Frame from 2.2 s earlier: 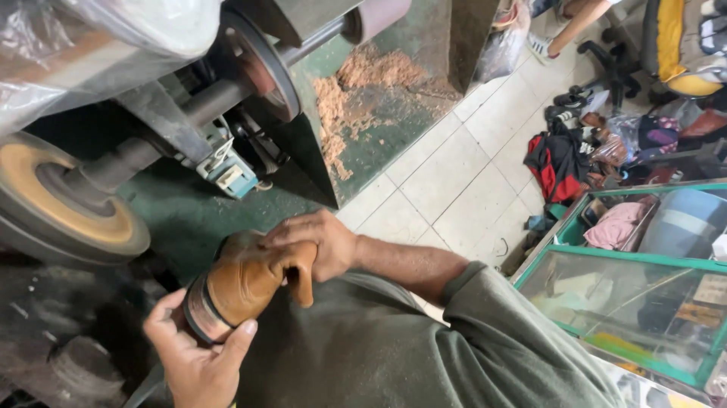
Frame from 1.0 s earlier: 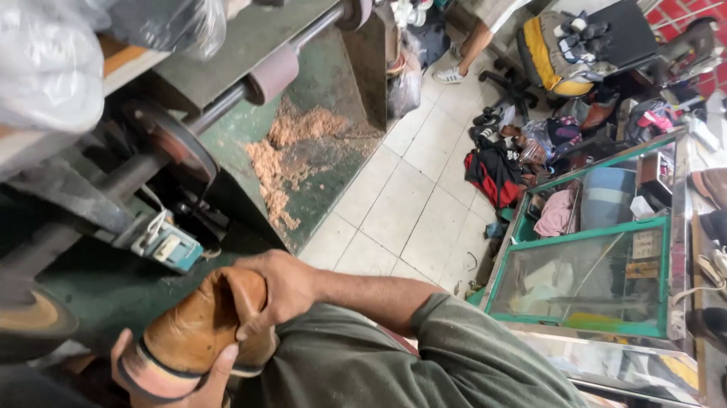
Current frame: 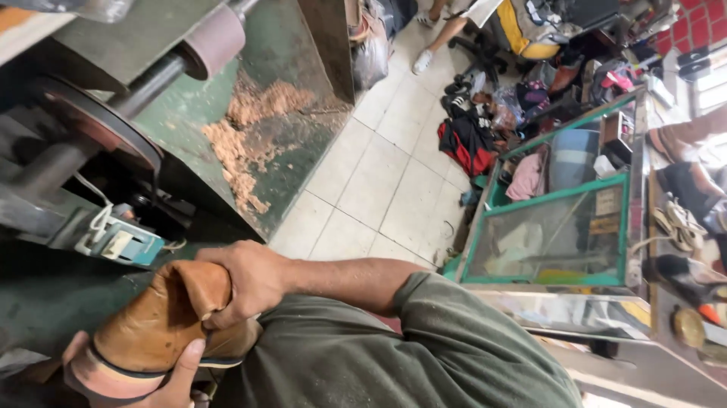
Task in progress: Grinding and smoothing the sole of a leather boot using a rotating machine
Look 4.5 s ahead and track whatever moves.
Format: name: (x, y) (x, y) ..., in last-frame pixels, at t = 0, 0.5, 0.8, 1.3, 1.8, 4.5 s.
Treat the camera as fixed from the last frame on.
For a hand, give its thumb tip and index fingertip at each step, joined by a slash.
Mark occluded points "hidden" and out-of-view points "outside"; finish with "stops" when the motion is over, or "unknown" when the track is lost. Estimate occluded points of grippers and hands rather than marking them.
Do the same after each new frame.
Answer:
tan leather boot: (167, 328) (162, 321) (161, 328) (172, 289) (126, 288) (534, 184)
left hand: (194, 341)/(80, 336) (193, 335)/(84, 327) (193, 345)/(89, 342) (193, 313)/(91, 315) (151, 307)/(58, 318) (561, 198)/(548, 211)
right hand: (209, 326)/(201, 279) (208, 321)/(205, 276) (206, 332)/(205, 285) (189, 319)/(183, 278) (146, 296)/(147, 265) (652, 154)/(665, 154)

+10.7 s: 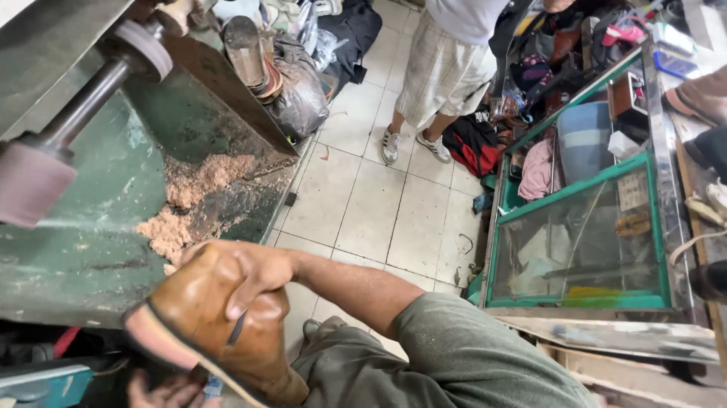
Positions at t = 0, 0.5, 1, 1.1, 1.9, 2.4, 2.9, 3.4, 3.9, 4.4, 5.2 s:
tan leather boot: (216, 323) (326, 268) (308, 261) (295, 253) outside outside outside outside outside outside outside
left hand: (202, 386)/(145, 366) (275, 367)/(250, 344) (301, 358)/(318, 317) (316, 336)/(328, 291) outside outside outside outside outside outside outside
right hand: (229, 316)/(182, 264) (343, 243)/(322, 223) (321, 244)/(296, 205) (312, 242)/(289, 203) outside/(60, 375) outside outside outside outside outside outside

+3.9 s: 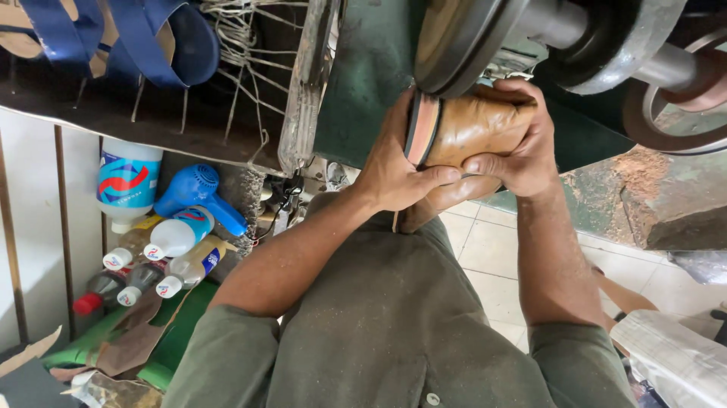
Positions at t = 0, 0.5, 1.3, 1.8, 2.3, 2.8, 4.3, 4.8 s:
left hand: (455, 172)/(420, 89) (453, 161)/(422, 86) (455, 153)/(433, 90) (459, 172)/(431, 96) (453, 163)/(428, 91) (458, 160)/(421, 77) (458, 155)/(433, 86) (461, 183)/(423, 94)
right hand: (471, 169)/(500, 85) (467, 157)/(494, 79) (471, 149)/(497, 82) (473, 172)/(506, 93) (468, 159)/(497, 84) (459, 159)/(498, 78) (474, 151)/(503, 78) (478, 182)/(516, 98)

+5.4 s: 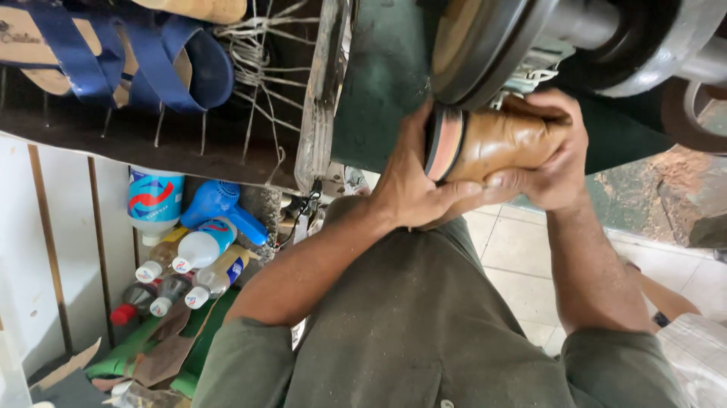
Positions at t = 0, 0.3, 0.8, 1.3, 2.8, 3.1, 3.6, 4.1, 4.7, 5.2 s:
left hand: (476, 188)/(432, 99) (480, 198)/(435, 104) (479, 172)/(438, 98) (481, 195)/(443, 124) (473, 179)/(432, 113) (470, 170)/(433, 116) (477, 186)/(437, 117) (470, 174)/(434, 115) (454, 167)/(429, 111) (448, 161)/(439, 116)
right hand: (487, 185)/(531, 96) (497, 190)/(547, 105) (486, 169)/(529, 89) (501, 196)/(560, 121) (486, 174)/(539, 102) (482, 162)/(531, 90) (492, 185)/(549, 107) (480, 168)/(534, 93) (489, 175)/(547, 123) (495, 173)/(545, 134)

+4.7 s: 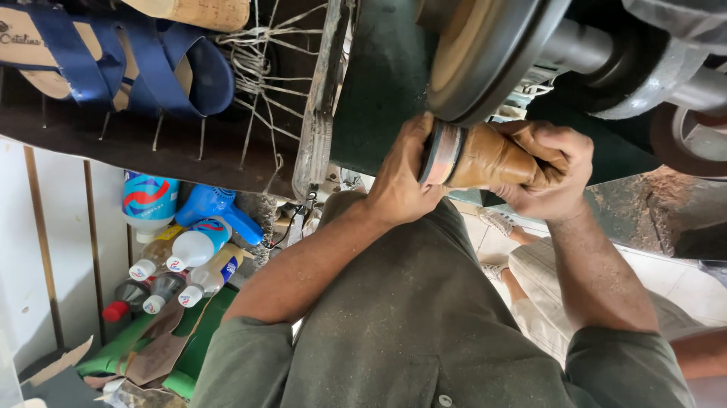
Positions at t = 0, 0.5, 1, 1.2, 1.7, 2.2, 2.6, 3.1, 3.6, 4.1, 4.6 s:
tan leather boot: (486, 158) (487, 164) (488, 150) (485, 141) (473, 166) (471, 183) (469, 176) (469, 171) (474, 182) (476, 177) (476, 173)
left hand: (452, 173)/(429, 117) (446, 167)/(439, 122) (469, 187)/(430, 114) (465, 177)/(426, 110) (450, 213)/(421, 123) (464, 186)/(439, 97) (461, 180)/(431, 94) (460, 173)/(428, 89) (460, 199)/(422, 107) (470, 177)/(450, 91) (471, 169)/(452, 96)
right hand: (486, 183)/(545, 136) (492, 182)/(543, 148) (489, 183)/(540, 121) (479, 163)/(531, 102) (489, 182)/(521, 114) (500, 158)/(528, 99) (498, 152)/(525, 95) (496, 145)/(521, 87) (501, 167)/(533, 103) (503, 151)/(531, 95) (504, 141)/(525, 93)

